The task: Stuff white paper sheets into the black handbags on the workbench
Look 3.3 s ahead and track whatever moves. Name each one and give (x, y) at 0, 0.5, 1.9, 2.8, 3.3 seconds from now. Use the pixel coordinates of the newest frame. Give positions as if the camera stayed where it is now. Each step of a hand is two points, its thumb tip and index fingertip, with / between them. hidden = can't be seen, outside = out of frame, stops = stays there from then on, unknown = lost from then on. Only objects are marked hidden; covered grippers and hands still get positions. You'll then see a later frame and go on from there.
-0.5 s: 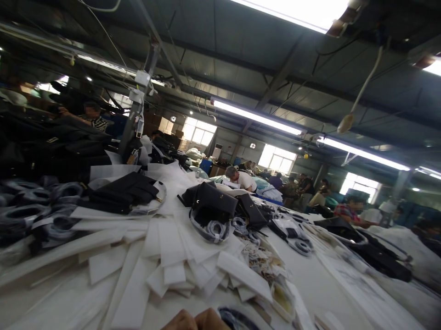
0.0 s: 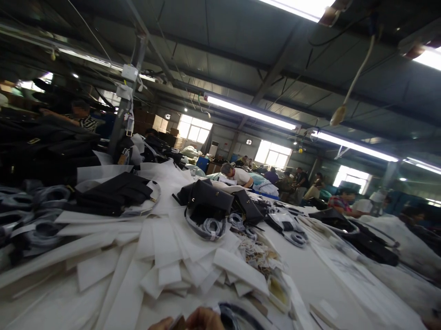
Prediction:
black handbag wrapped in white paper: (240, 321) (240, 321) outside outside (325, 277)

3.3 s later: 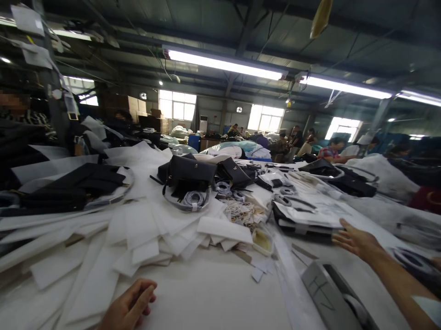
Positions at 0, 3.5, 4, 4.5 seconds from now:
black handbag with gold clasp: (191, 176) hidden outside outside

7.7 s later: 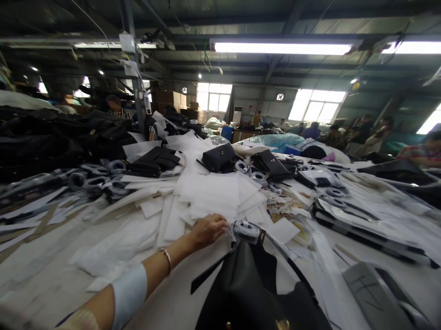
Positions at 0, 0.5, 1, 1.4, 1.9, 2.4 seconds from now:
black handbag with gold clasp: hidden hidden outside (241, 311) stops
left hand: (223, 233)/(230, 228) (232, 222)/(233, 215) (252, 324)/(260, 287) outside/(243, 293) outside/(244, 309) outside/(245, 290)

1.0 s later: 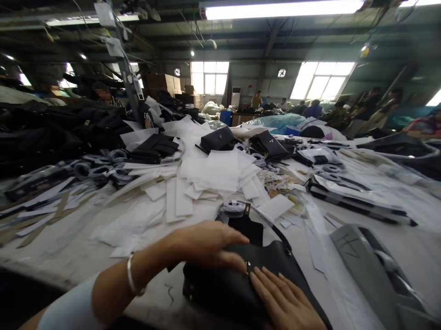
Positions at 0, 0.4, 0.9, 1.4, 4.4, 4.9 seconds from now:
black handbag with gold clasp: (245, 280) (239, 268) (240, 270) (240, 268) hidden hidden
white paper sheet: hidden hidden hidden hidden (262, 232) (234, 251)
left hand: (246, 269)/(253, 244) (231, 302)/(240, 252) (234, 285)/(242, 264) (245, 276)/(242, 249) unknown
right hand: (263, 306)/(247, 281) (270, 305)/(248, 256) (256, 294)/(245, 258) (227, 282)/(225, 252) (260, 230)/(254, 237) (277, 318)/(238, 268)

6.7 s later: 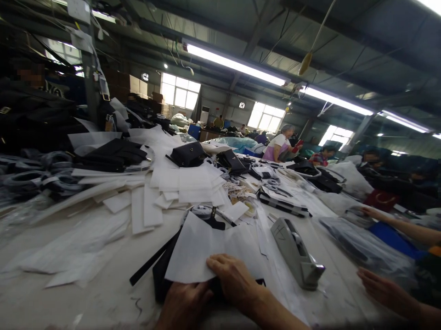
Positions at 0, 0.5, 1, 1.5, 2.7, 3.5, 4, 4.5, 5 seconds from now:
black handbag with gold clasp: (200, 270) (207, 277) (205, 278) (205, 273) (207, 265) (208, 274) (209, 268) (211, 270) (213, 268)
white paper sheet: (212, 249) (217, 251) (218, 256) (217, 253) (210, 249) (214, 256) (216, 254) (218, 262) (213, 264)
left hand: (208, 289)/(214, 277) (203, 293)/(209, 291) (207, 290)/(212, 265) (200, 276)/(206, 273) (201, 274)/(214, 267) (205, 275)/(204, 278) (214, 256)/(217, 253) (211, 254)/(213, 244) (206, 246)/(203, 236)
right hand: (215, 277)/(205, 268) (221, 277)/(205, 264) (222, 279)/(206, 267) (218, 273)/(202, 263) (222, 289)/(206, 270) (212, 264)/(211, 271) (209, 270)/(206, 270) (219, 251)/(211, 256) (218, 234)/(214, 232)

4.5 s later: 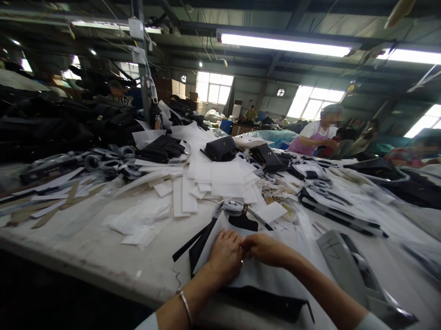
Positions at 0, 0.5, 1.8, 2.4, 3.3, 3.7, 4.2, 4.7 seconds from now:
white paper sheet: (249, 259) (244, 260) (243, 262) (241, 263) (241, 270) (240, 266) stops
left hand: (242, 249)/(244, 240) (237, 241)/(235, 230) (233, 235)/(231, 230) (234, 232)/(230, 231) (222, 231)/(229, 228) (234, 261)/(249, 263) (246, 297)/(251, 276) (245, 295)/(248, 280)
right hand: (251, 249)/(243, 253) (250, 232)/(246, 228) (241, 233)/(242, 236) (247, 226)/(251, 224) (242, 242)/(246, 241) (242, 247)/(244, 243) (243, 246)/(243, 246) (246, 268)/(237, 268)

